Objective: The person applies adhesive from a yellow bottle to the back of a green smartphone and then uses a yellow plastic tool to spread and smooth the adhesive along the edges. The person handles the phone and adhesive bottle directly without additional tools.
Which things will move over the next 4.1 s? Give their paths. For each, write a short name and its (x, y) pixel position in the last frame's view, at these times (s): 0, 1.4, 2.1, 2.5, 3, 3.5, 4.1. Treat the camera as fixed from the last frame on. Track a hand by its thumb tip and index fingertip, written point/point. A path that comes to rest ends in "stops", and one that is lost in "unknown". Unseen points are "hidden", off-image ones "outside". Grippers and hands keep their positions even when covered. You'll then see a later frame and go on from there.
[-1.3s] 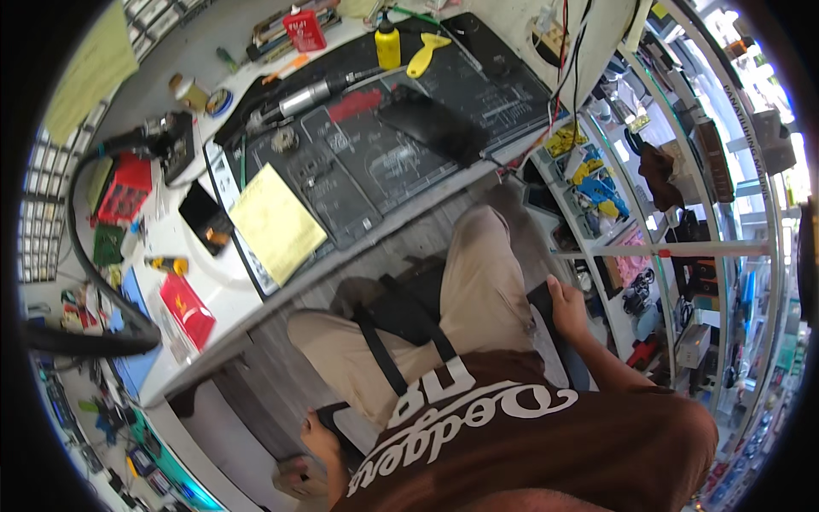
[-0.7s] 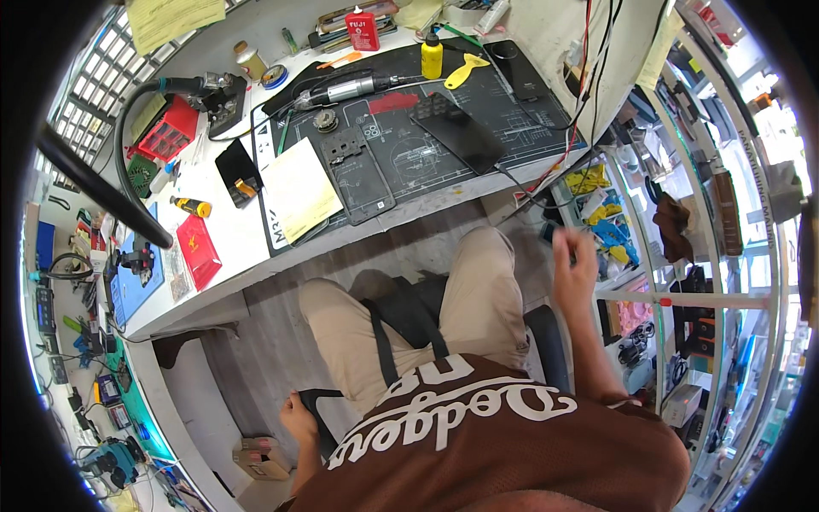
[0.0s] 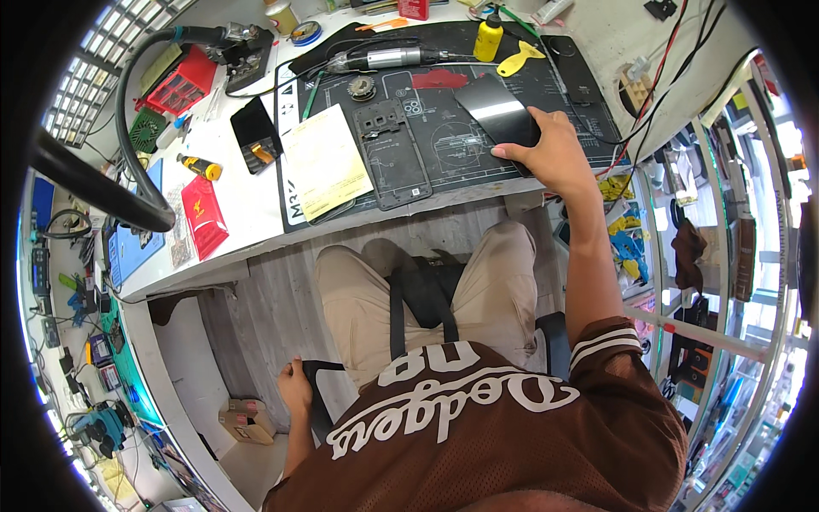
black smartphone with open back: (498, 113) (514, 122) (527, 124) (548, 123) (494, 124) (421, 168) (419, 184)
black charging cable: (525, 242) (525, 242) (525, 242) (525, 242) (525, 242) (483, 243) (595, 208)
left hand: (295, 358)/(297, 369) (564, 171)/(471, 92) (567, 181)/(477, 93) (585, 187)/(485, 82) (523, 141)/(489, 98) (425, 168)/(460, 104) (463, 247)/(460, 89)
right hand: (498, 149)/(534, 110) (565, 155)/(547, 141) (577, 160)/(558, 148) (592, 166)/(581, 151) (559, 168)/(531, 145) (499, 253)/(496, 244) (550, 218)/(543, 192)

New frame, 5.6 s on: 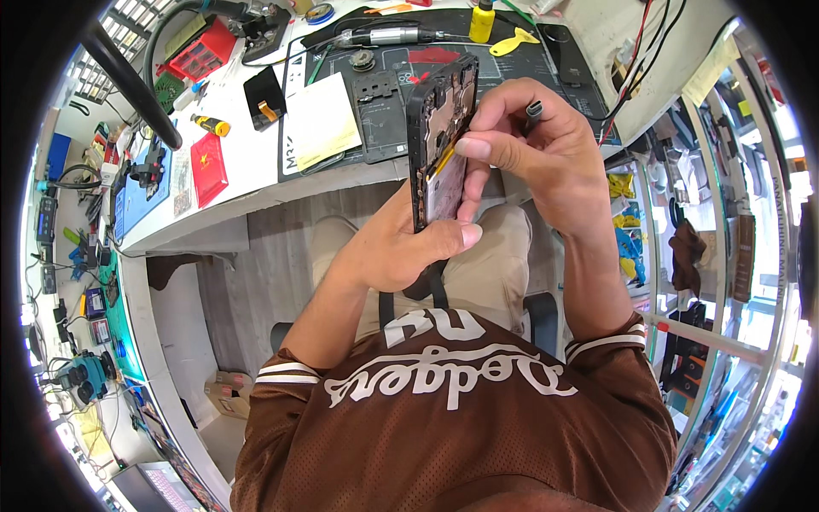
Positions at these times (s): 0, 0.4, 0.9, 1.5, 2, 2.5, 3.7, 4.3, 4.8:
black smartphone with open back: (443, 143) (413, 137) (430, 137) (429, 132) (442, 134) (432, 116) (304, 162) (310, 180) (321, 142)
black charging cable: (534, 113) (552, 151) (527, 177) (533, 156) (519, 172) (583, 168) (476, 212) (429, 180) (409, 169)
left hand: (476, 238)/(476, 184) (461, 212)/(474, 162) (484, 208)/(480, 166) (475, 200)/(473, 169) (481, 203)/(499, 163) (451, 146)/(467, 66) (237, 173)/(338, 101) (289, 187)/(301, 171) (294, 140)/(306, 122)
right hand: (464, 142)/(473, 126) (484, 128)/(472, 93) (473, 149)/(456, 101) (492, 134)/(459, 95) (487, 141)/(467, 103) (530, 125)/(522, 93) (464, 217)/(462, 201) (435, 194)/(428, 189) (413, 186)/(416, 174)

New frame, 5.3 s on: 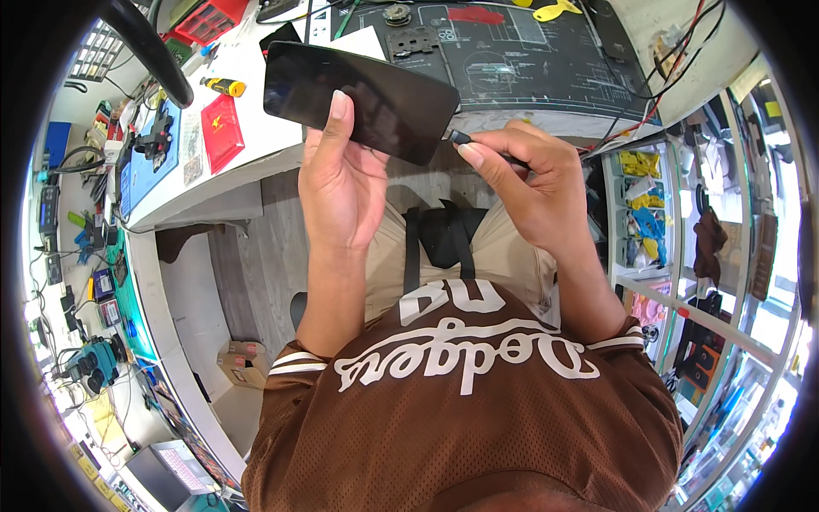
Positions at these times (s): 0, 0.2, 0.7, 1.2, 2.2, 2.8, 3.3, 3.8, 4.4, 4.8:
black smartphone with open back: (362, 102) (364, 101) (361, 86) (391, 75) (390, 96) (350, 97) (349, 95) (361, 92) (427, 71) (428, 71)
black charging cable: (461, 138) (464, 139) (472, 139) (485, 129) (487, 157) (474, 144) (469, 139) (465, 134) (524, 135) (528, 134)
left hand: (332, 102)/(342, 79) (342, 99)/(348, 73) (356, 96)/(357, 65) (385, 79)/(369, 44) (377, 101)/(374, 58) (338, 102)/(349, 63) (339, 101)/(344, 64) (351, 98)/(346, 62) (420, 74)/(416, 44) (426, 75)/(422, 39)
right hand: (467, 156)/(469, 146) (471, 153)/(471, 146) (470, 153)/(470, 141) (492, 137)/(489, 134) (491, 165)/(490, 163) (492, 164)/(489, 160) (483, 157)/(483, 157) (477, 152)/(477, 155) (532, 149)/(527, 155) (538, 150)/(531, 149)

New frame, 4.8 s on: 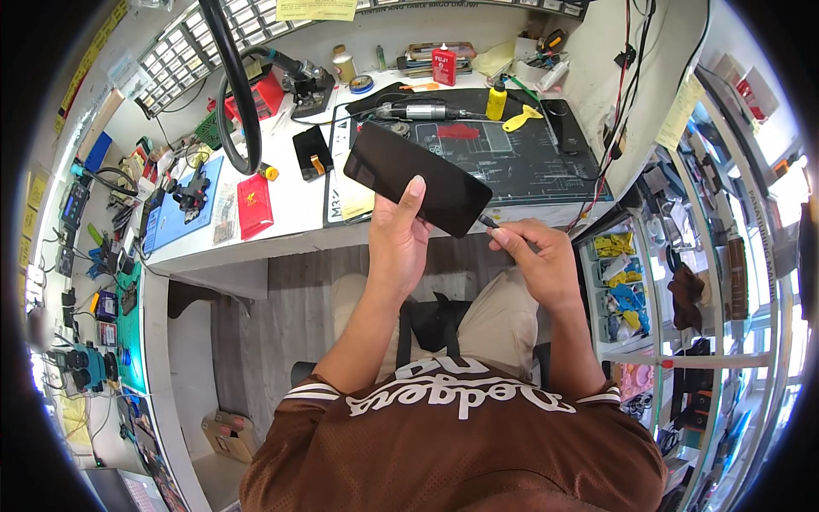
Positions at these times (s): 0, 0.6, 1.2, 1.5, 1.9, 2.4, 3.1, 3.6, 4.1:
black smartphone with open back: (417, 179) (438, 176) (495, 167) (520, 160) (532, 149) stops
black charging cable: (489, 223) (501, 223) (531, 227) (547, 221) (550, 204) stops
left hand: (415, 182)/(415, 156) (437, 176)/(439, 158) (487, 170)/(489, 160) (516, 164)/(515, 159) (530, 150)/(526, 154) (535, 147)/(530, 152) (529, 153)/(499, 156) (531, 151)/(495, 157) (500, 142)/(490, 142)
right hand: (498, 235)/(494, 236) (510, 236)/(507, 235) (541, 237)/(536, 237) (559, 225)/(562, 215) (567, 216)/(568, 209) (567, 228)/(565, 221) (572, 237)/(569, 229) (579, 239)/(574, 230) (533, 173)/(558, 155)

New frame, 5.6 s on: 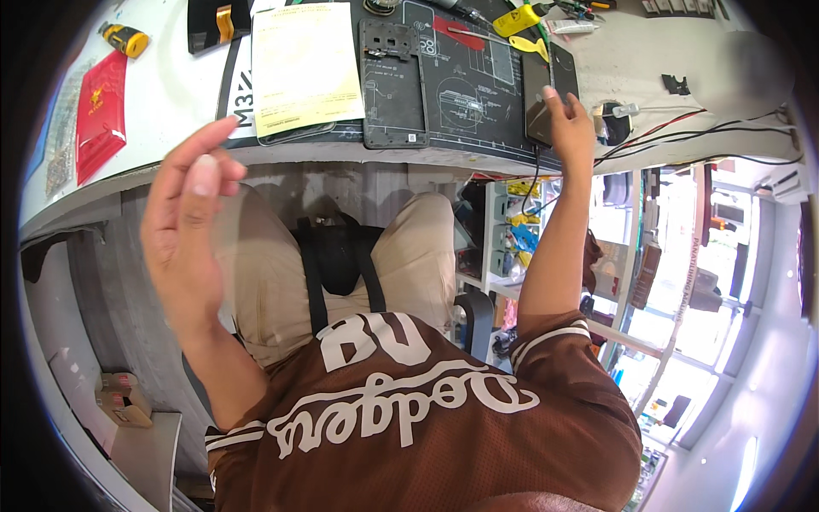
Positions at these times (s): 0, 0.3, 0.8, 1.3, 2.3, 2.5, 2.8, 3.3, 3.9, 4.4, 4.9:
yellow repair receipt: (305, 68) (305, 68) (305, 68) (305, 68) (311, 37) (232, 36) (142, 143) (258, 121) (297, 205) (353, 216) (394, 64)
green smartphone: (297, 133) (297, 133) (297, 133) (297, 133) (273, 115) (251, 117) (189, 190) (289, 185) (315, 295) (298, 270) (339, 262)
black plastic phone inner frame: (392, 84) (392, 84) (392, 84) (392, 84) (392, 84) (392, 84) (392, 84) (472, 63) (562, 64) (569, 73) (578, 85)
left hand: (206, 160)/(228, 126) (123, 151)/(149, 115) (183, 116)/(197, 103) (292, 83)/(242, 46) (287, 7)/outside (176, 31)/(182, 18) (104, 148)/(132, 112) (167, 121)/(225, 64) (169, 155)/(257, 102) (213, 120)/(342, 92) (238, 144)/(398, 138)
right hand: (544, 92)/(567, 101) (596, 96)/(594, 104) (443, 102)/(452, 81) (357, 146)/(373, 107) (308, 185)/(319, 131) (325, 184)/(331, 127) (376, 153)/(392, 122) (491, 115)/(494, 100) (595, 76)/(596, 76) (545, 87)/(545, 69) (542, 62)/(431, 23)

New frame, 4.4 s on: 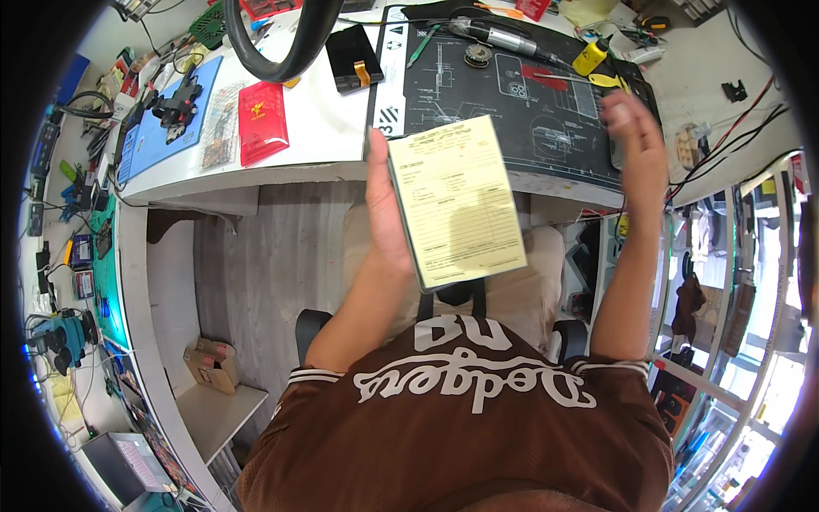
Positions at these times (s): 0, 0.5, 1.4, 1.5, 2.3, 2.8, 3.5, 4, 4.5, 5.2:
yellow repair receipt: (456, 201) (469, 104) (472, 140) (469, 140) (418, 132) (557, 282) (743, 253) hidden hidden hidden
green smartphone: (416, 243) (446, 240) (496, 238) (497, 237) (490, 123) (521, 131) stops
left hand: (365, 136)/(451, 125) (384, 151)/(490, 156) (447, 171)/(443, 173) (446, 168)/(444, 171) (372, 206)/(363, 170) (509, 189)/(551, 221) (731, 197)/(757, 206) unknown
right hand: (613, 115)/(615, 100) (574, 90)/(501, 74) (510, 251)/(501, 248) (511, 251)/(503, 248) (493, 112)/(507, 93) (650, 152)/(555, 183) (756, 229)/(745, 215) unknown

